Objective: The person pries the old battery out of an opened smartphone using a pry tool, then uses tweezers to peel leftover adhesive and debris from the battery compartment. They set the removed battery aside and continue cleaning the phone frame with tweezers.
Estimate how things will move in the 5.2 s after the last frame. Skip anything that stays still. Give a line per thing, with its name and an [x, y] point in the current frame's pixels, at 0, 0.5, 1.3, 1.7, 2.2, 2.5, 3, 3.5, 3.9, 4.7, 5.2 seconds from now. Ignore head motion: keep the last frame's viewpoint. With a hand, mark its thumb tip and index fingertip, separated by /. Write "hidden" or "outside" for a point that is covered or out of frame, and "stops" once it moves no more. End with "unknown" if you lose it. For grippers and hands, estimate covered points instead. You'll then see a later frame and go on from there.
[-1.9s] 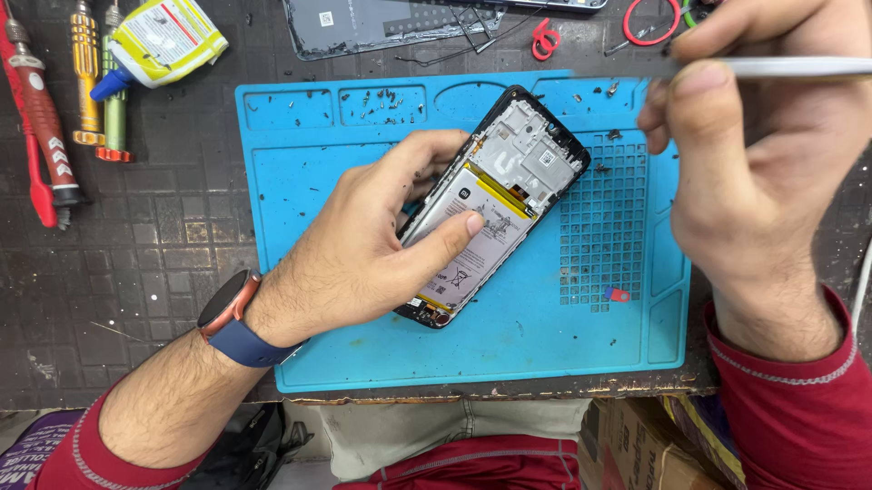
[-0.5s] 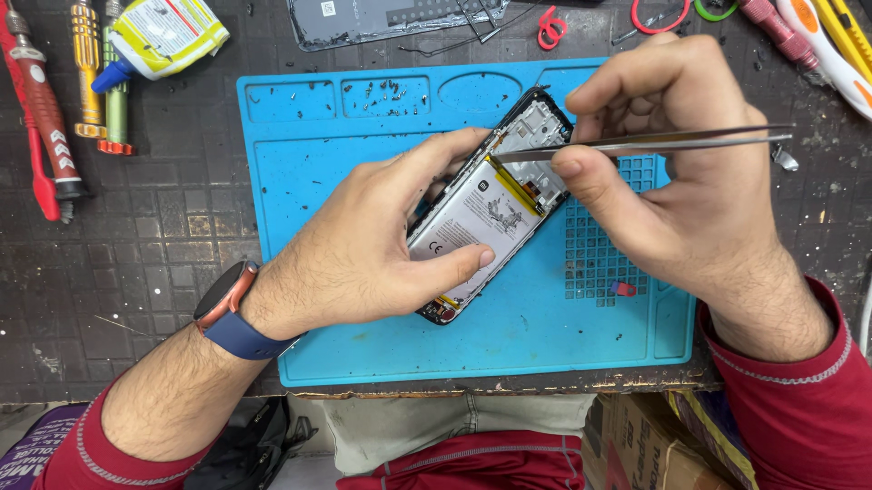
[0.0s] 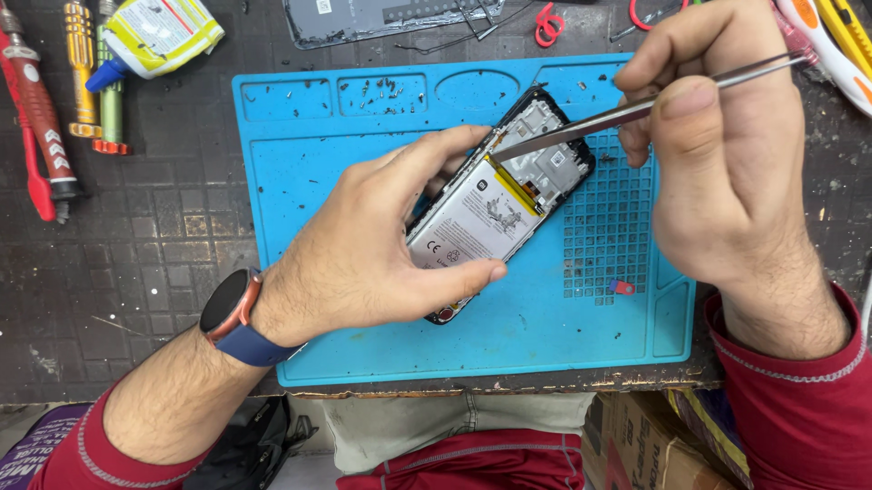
opened smartphone frame: [490, 206] [503, 211] [484, 235] [484, 234] [483, 241] [472, 244] [481, 245] stops
phone battery with yellow tape: [476, 229] [482, 234] [458, 245] [457, 244] [457, 249] [447, 249] [457, 244] stops
metal tweezers: [647, 108] [644, 112] [614, 160] [605, 156] [593, 160] [572, 165] [548, 166] [544, 167] [545, 168] [558, 168] [561, 164]
left hand: [494, 277]/[486, 133] [480, 307]/[490, 142] [450, 293]/[491, 166] [447, 289]/[492, 170] [447, 297]/[502, 181] [444, 302]/[503, 183] [441, 299]/[496, 188] [445, 293]/[480, 192] [445, 294]/[475, 196] [443, 296]/[468, 200] [447, 296]/[454, 207]
right hand: [668, 99]/[649, 85] [633, 122]/[666, 91] [616, 177]/[638, 135] [604, 175]/[615, 141] [578, 191]/[585, 161] [573, 188]/[579, 161] [583, 163]/[551, 156] [584, 172]/[538, 160] [586, 176]/[537, 167] [575, 178]/[539, 174] [576, 190]/[530, 187]

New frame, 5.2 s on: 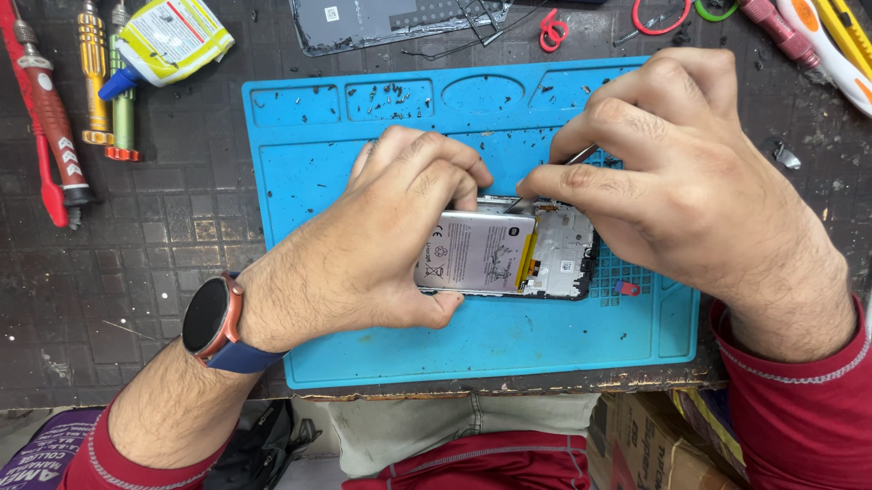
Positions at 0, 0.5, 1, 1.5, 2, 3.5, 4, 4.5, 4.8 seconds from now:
opened smartphone frame: [488, 246] [491, 246] [491, 243] [490, 244] [491, 245] [482, 204] stops
phone battery with yellow tape: [466, 252] [471, 254] [471, 261] [473, 274] [470, 300] [407, 136] [446, 171] [491, 218] [493, 211]
metal tweezers: [565, 166] [566, 178] [570, 187] [559, 206] [556, 209] [556, 202] [662, 174] [622, 249] [608, 229]
left hand: [453, 298]/[459, 210] [454, 301]/[464, 220] [454, 296]/[449, 239] [452, 304]/[439, 270] [441, 307]/[452, 284] [419, 145]/[361, 142] [430, 160]/[416, 135] [444, 212]/[481, 148] [454, 281]/[488, 205]
right hand: [580, 192]/[535, 189] [598, 180]/[552, 172] [602, 189]/[567, 182] [614, 214]/[552, 217] [614, 213]/[549, 221] [605, 202]/[552, 201] [574, 186]/[607, 112] [550, 241]/[567, 180] [529, 220]/[565, 180]

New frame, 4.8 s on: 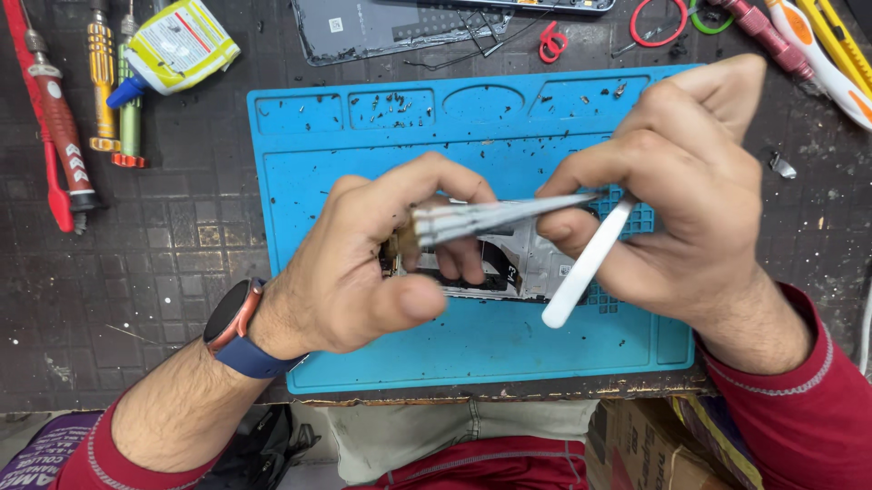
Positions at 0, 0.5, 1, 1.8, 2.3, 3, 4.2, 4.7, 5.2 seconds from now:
phone battery with yellow tape: [493, 218] [481, 227] [462, 251] [462, 251] [465, 247] [466, 247] [465, 238] [473, 245] [458, 231]
metal tweezers: [606, 237] [584, 238] [554, 272] [555, 267] [565, 259] [561, 250] [628, 226] [620, 238] [662, 208]
left hand: [454, 288]/[488, 213] [469, 216]/[451, 241] [421, 245]/[408, 253] [420, 253]/[411, 252] [413, 252]/[412, 246] [416, 256]/[417, 243] [439, 229]/[425, 237] [446, 245]/[434, 248] [428, 221]/[414, 233]
right hand: [529, 227]/[564, 188] [513, 235]/[547, 197] [485, 264]/[524, 224] [488, 260]/[526, 222] [494, 259]/[532, 219] [494, 252]/[532, 211] [562, 209]/[572, 187] [572, 223]/[569, 198] [596, 183]/[586, 166]

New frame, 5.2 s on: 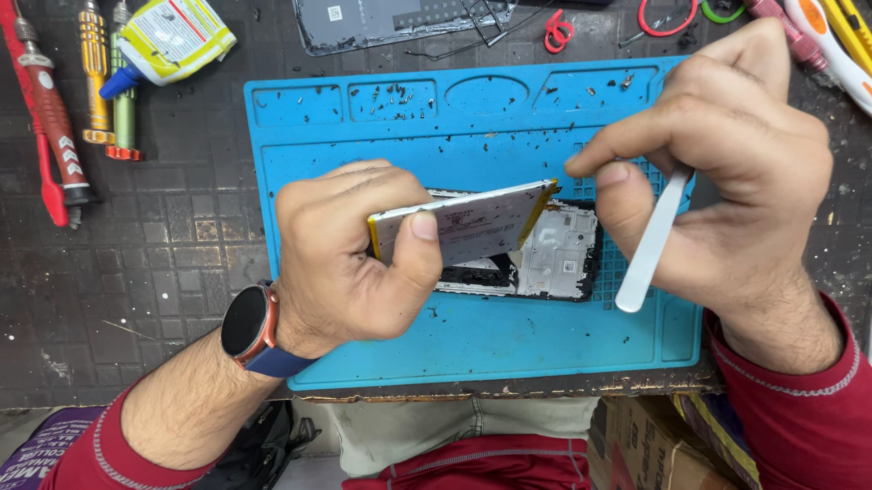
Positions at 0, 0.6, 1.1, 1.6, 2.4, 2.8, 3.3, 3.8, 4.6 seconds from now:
phone battery with yellow tape: [461, 226] [475, 237] [485, 236] [473, 226] [469, 167] [473, 132] [473, 172] [460, 159] [463, 158]
metal tweezers: [669, 203] [636, 205] [656, 210] [670, 198] [691, 213] [600, 199] [589, 247] [579, 247] [574, 258]
left hand: [429, 216]/[415, 228] [461, 240]/[434, 248] [468, 237]/[443, 250] [442, 230]/[421, 237] [419, 177]/[424, 207] [474, 210]/[469, 139] [483, 232]/[475, 132] [473, 205]/[458, 123] [483, 209]/[464, 114]
right hand: [601, 177]/[591, 159] [563, 213]/[570, 187] [575, 213]/[576, 184] [586, 197]/[589, 169] [612, 183]/[634, 156] [547, 210]/[562, 160] [515, 240]/[540, 215] [504, 222]/[522, 200] [503, 223]/[518, 201]

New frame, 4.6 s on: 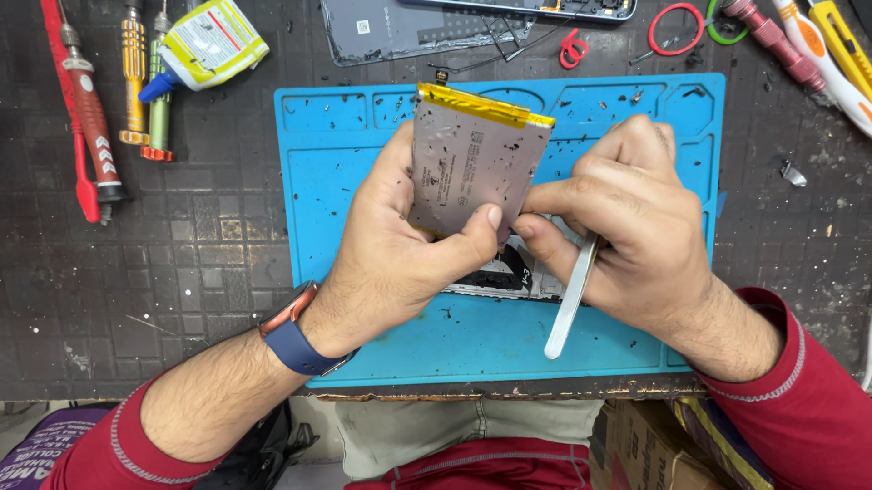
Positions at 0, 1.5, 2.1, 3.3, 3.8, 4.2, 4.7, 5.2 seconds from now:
metal tweezers: [583, 264] [585, 262] [583, 260] [579, 264] [579, 268] [579, 262] [690, 150] [580, 162]
left hand: [496, 215]/[479, 124] [492, 212]/[471, 132] [488, 212]/[471, 123] [481, 223]/[470, 130] [487, 222]/[477, 135] [477, 220]/[462, 120] [476, 199]/[497, 137] [448, 191]/[495, 129]
right hand: [514, 229]/[529, 208] [514, 226]/[529, 208] [512, 227]/[525, 205] [511, 229]/[525, 212] [510, 233]/[526, 212] [508, 230]/[524, 209] [613, 177]/[594, 147] [572, 164]/[587, 137]

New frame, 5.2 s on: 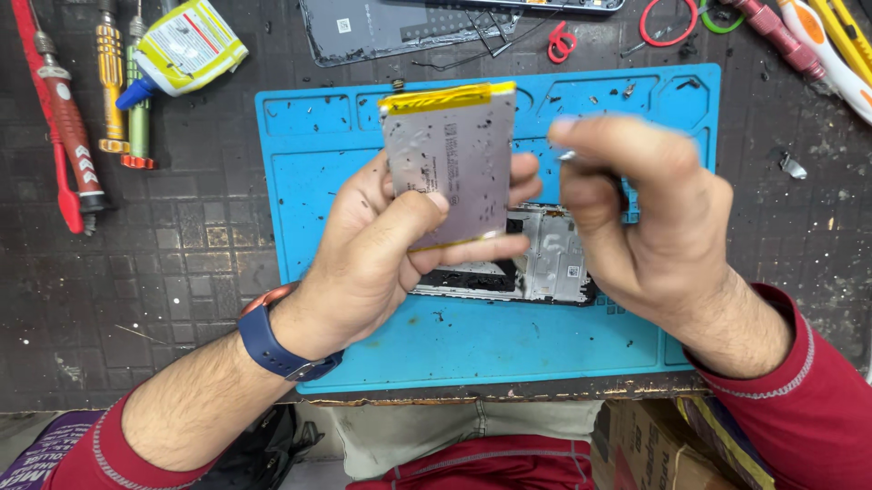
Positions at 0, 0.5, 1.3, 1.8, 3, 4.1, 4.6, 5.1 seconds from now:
phone battery with yellow tape: [451, 166] [461, 176] [464, 181] [466, 185] [461, 185] [456, 184] [457, 184] [465, 189]
metal tweezers: [572, 159] [582, 204] [595, 217] [593, 222] [608, 189] [591, 195] [601, 185] [602, 187]
left hand: [438, 192]/[485, 127] [444, 165]/[485, 142] [453, 170]/[493, 149] [456, 177]/[492, 150] [452, 179]/[483, 147] [446, 175]/[479, 148] [446, 175]/[480, 144] [453, 179]/[488, 148]
right hand: [564, 161]/[578, 134] [530, 194]/[518, 168] [542, 234]/[529, 216] [539, 239]/[521, 223] [559, 200]/[539, 178] [548, 203]/[528, 181] [554, 189]/[540, 169] [550, 194]/[543, 180]

